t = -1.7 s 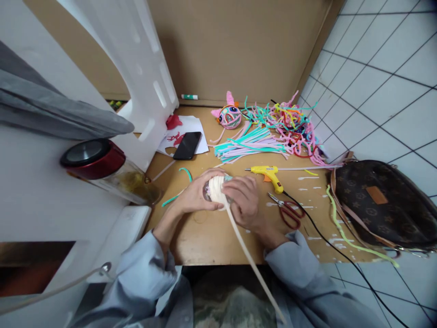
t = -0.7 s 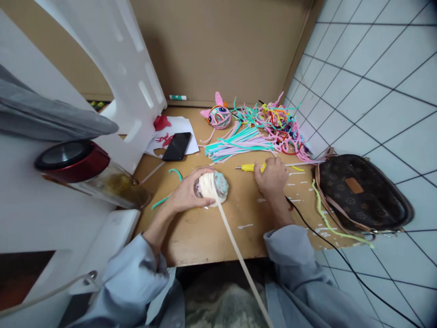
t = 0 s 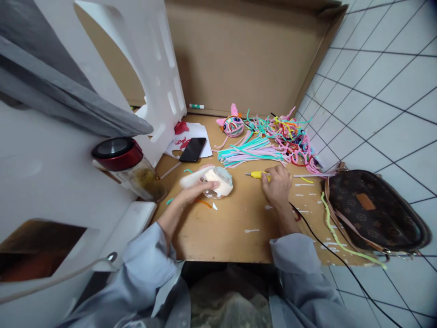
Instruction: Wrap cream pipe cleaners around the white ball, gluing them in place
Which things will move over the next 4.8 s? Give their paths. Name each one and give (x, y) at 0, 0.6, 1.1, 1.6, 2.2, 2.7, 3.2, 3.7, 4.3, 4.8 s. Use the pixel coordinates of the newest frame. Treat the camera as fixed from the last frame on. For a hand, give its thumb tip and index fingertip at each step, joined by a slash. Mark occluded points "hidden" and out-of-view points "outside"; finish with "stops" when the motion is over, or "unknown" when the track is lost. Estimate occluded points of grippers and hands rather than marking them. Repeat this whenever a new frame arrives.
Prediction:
long cream pipe cleaner: (195, 177) (276, 195) (251, 106) (236, 103) (233, 101) (191, 100) (198, 100) (209, 98) (233, 99) (228, 99)
yellow hot glue gun: (262, 176) (266, 179) (266, 179) (266, 179) (266, 179) (265, 177) (271, 163) (251, 169) stops
left hand: (219, 184)/(216, 169) (223, 194)/(223, 172) (224, 196)/(224, 171) (223, 194)/(222, 170) (222, 192)/(219, 171) (221, 192)/(218, 172) (221, 192)/(218, 171) (222, 195)/(220, 173) stops
right hand: (261, 175)/(262, 173) (220, 175)/(217, 176) (218, 171)/(217, 174) (216, 172)/(216, 174) (228, 173)/(229, 162) (261, 183)/(273, 183) (265, 171)/(273, 171) (250, 178)/(257, 178) stops

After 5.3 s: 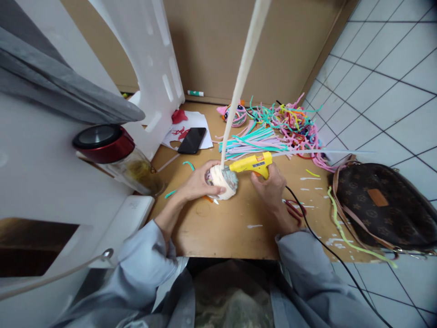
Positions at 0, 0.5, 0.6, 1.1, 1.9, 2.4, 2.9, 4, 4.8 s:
long cream pipe cleaner: (240, 80) (237, 79) (238, 79) (236, 79) (237, 79) (228, 76) (250, 76) (297, 214) (289, 244)
yellow hot glue gun: (254, 163) (254, 163) (254, 163) (254, 163) (256, 162) (263, 169) hidden (268, 171) (268, 171)
right hand: (255, 173)/(259, 171) (256, 173)/(259, 172) (256, 173)/(259, 172) (256, 173)/(260, 172) (255, 172)/(260, 170) (263, 174)/(271, 173) (231, 165)/(230, 146) (236, 179)/(232, 182) (234, 184)/(226, 184)

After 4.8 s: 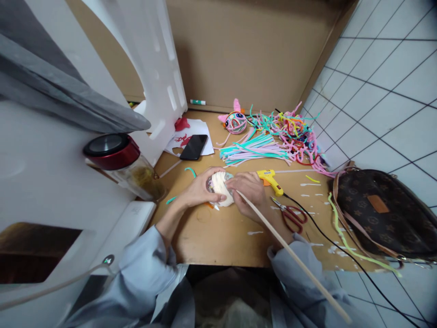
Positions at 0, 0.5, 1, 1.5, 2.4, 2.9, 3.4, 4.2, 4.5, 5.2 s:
long cream pipe cleaner: (290, 251) (279, 254) (283, 254) (286, 255) (261, 257) (261, 256) (260, 257) (264, 257) (257, 260) (263, 257)
left hand: (224, 198)/(225, 173) (225, 198)/(226, 173) (225, 200)/(229, 175) (225, 200)/(229, 175) (224, 201)/(230, 176) (225, 201)/(230, 175) (225, 200)/(231, 173) (226, 201)/(232, 179) stops

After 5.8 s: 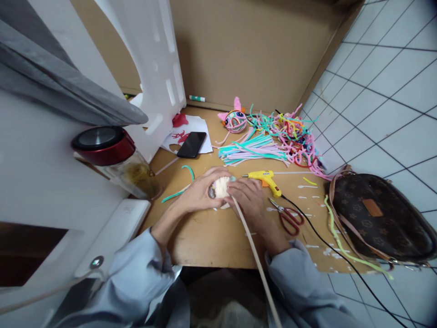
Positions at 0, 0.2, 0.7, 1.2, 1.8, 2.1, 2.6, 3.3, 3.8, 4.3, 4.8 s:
long cream pipe cleaner: (258, 260) (260, 259) (260, 253) (276, 253) (275, 255) (271, 257) (238, 257) (229, 206) (191, 139) (227, 203) (253, 202)
yellow hot glue gun: (265, 179) (265, 179) (265, 179) (265, 179) (265, 179) (265, 179) (265, 179) (263, 177) (266, 168) (251, 162) (252, 166)
left hand: (224, 199)/(233, 178) (224, 199)/(232, 179) (225, 198)/(231, 178) (224, 199)/(230, 179) (225, 199)/(232, 180) (229, 203)/(235, 180) (228, 204)/(232, 178) (225, 194)/(220, 170) (223, 191)/(218, 168) (225, 193)/(220, 170) (225, 196)/(223, 172)
right hand: (227, 197)/(225, 195) (226, 196)/(226, 194) (227, 195)/(226, 192) (234, 189)/(231, 190) (233, 191)/(230, 192) (234, 192)/(231, 192) (234, 192)/(229, 190) (260, 184)/(273, 181) (263, 179)/(272, 172) (252, 172)/(259, 162) (251, 176)/(257, 168)

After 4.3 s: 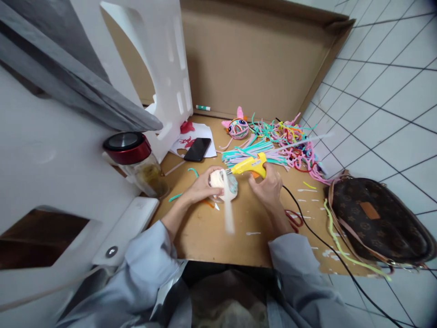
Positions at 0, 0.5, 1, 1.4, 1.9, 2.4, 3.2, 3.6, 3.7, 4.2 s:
long cream pipe cleaner: (228, 202) (253, 202) (256, 176) (237, 197) (231, 206) (233, 203) (254, 205) (262, 237) (264, 237) (289, 207)
yellow hot glue gun: (251, 165) (252, 168) (251, 168) (252, 169) (251, 169) (253, 168) (258, 178) (263, 178) stops
right hand: (252, 174)/(259, 165) (251, 178)/(257, 171) (252, 178)/(256, 171) (253, 178)/(256, 173) (254, 178)/(256, 173) (252, 178)/(258, 172) (256, 181)/(264, 177) (234, 186)/(226, 178) (237, 185)/(227, 180) (243, 182)/(236, 182)

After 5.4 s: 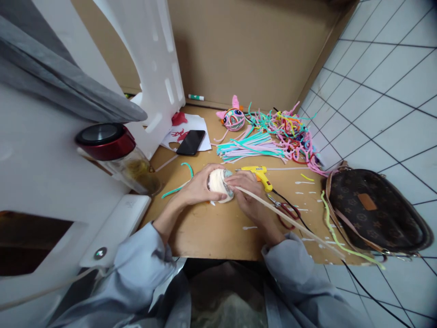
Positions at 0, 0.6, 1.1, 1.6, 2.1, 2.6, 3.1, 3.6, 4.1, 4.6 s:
long cream pipe cleaner: (284, 217) (283, 220) (283, 222) (281, 223) (280, 229) (279, 233) (278, 233) (279, 226) (280, 224) (281, 223)
left hand: (225, 196)/(225, 169) (225, 196)/(224, 170) (225, 196)/(224, 170) (219, 176)/(224, 170) (221, 178)/(224, 172) (218, 174)/(223, 172) (221, 172)/(224, 173) (223, 178)/(225, 171) (227, 199)/(224, 170) (229, 198)/(223, 172)

